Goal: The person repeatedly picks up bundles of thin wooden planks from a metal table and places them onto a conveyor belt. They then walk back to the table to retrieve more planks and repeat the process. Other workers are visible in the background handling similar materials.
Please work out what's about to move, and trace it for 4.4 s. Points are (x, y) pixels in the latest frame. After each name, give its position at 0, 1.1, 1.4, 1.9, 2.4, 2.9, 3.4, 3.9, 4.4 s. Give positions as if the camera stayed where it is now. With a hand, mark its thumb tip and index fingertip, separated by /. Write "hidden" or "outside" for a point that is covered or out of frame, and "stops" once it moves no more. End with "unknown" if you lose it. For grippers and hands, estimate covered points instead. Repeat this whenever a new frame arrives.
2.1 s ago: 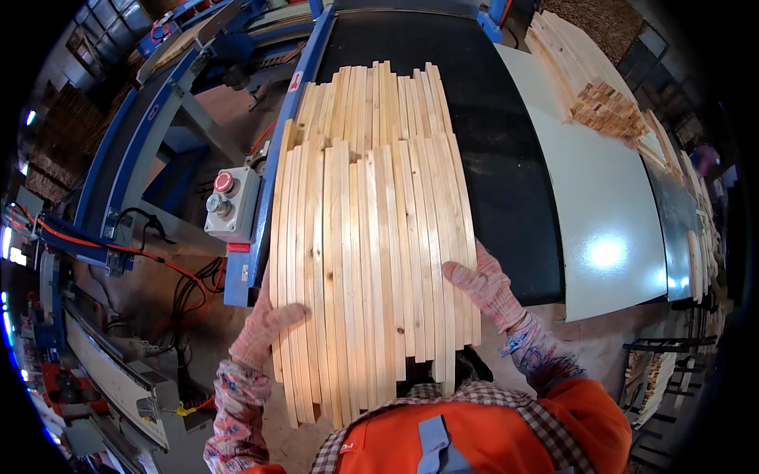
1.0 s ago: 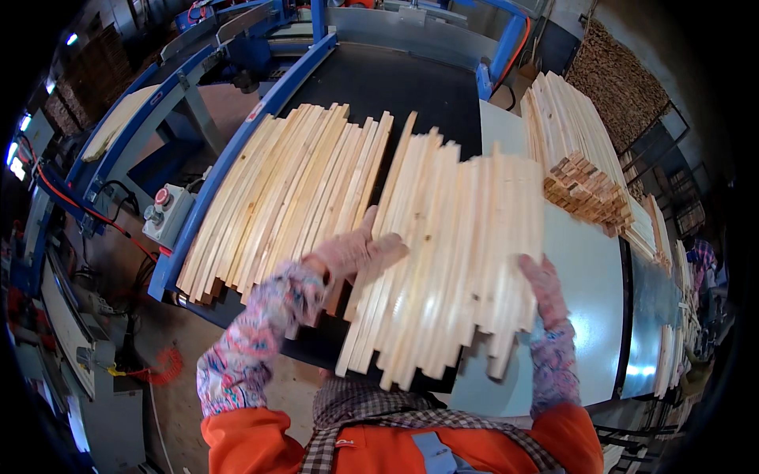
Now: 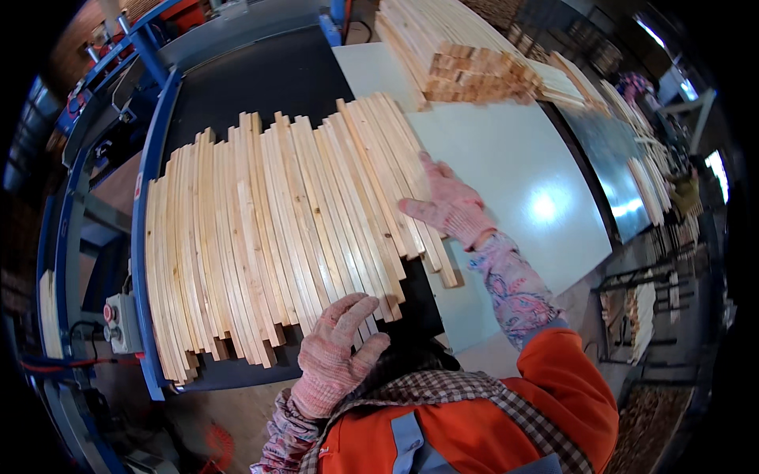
wide bundle of thin wooden planks: (350, 211) (335, 225) (337, 231) (337, 231) (334, 223) (334, 223) (336, 217) stops
small bunch of wooden planks: (409, 178) (500, 214) stops
single thin wooden plank: hidden hidden hidden (421, 188) (394, 179) (383, 175) hidden hidden hidden
left hand: (385, 340)/(373, 301) (280, 326)/(252, 312) (274, 341)/(246, 324) (268, 348)/(236, 332) (189, 363)/(157, 351) (136, 356)/(117, 341) (120, 340)/(108, 333) (125, 325)/(106, 317) (139, 355)/(104, 346)
right hand: (406, 205)/(431, 155) (371, 221)/(392, 218) (419, 197)/(435, 176) (401, 196)/(403, 177) (358, 192)/(369, 163) (368, 184)/(373, 171) (409, 176)/(405, 166) (445, 202)/(441, 194) (451, 206)/(444, 197)

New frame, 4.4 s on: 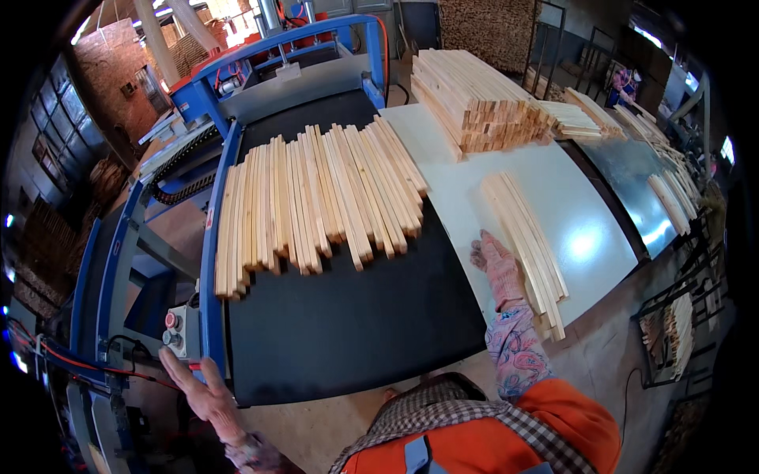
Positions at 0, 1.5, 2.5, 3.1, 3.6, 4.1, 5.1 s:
small bunch of wooden planks: (527, 246) (512, 238) (513, 260) hidden hidden hidden hidden
left hand: (203, 361)/(164, 349) (391, 402)/(394, 379) (571, 409)/(576, 394) (651, 352)/(648, 349) (672, 319)/(671, 318) (675, 270)/(675, 267) (665, 207)/(665, 209)
right hand: (487, 239)/(481, 233) (509, 271)/(528, 240) (532, 433)/(529, 429) (594, 417)/(585, 423) (616, 397)/(607, 404) (672, 281)/(669, 283) (669, 220)/(670, 214)

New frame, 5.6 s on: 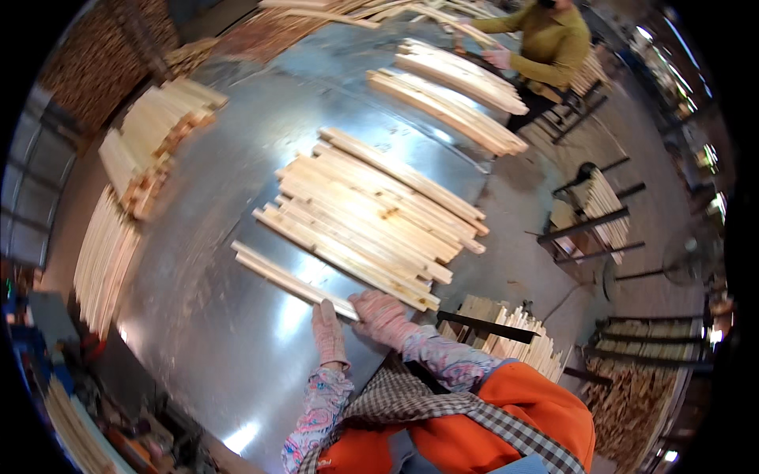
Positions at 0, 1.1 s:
second bundle of thin wooden planks: (370, 223) (349, 242)
left hand: (324, 303)/(329, 299) (343, 284)/(309, 289)
right hand: (357, 324)/(357, 300) (394, 208)/(400, 197)

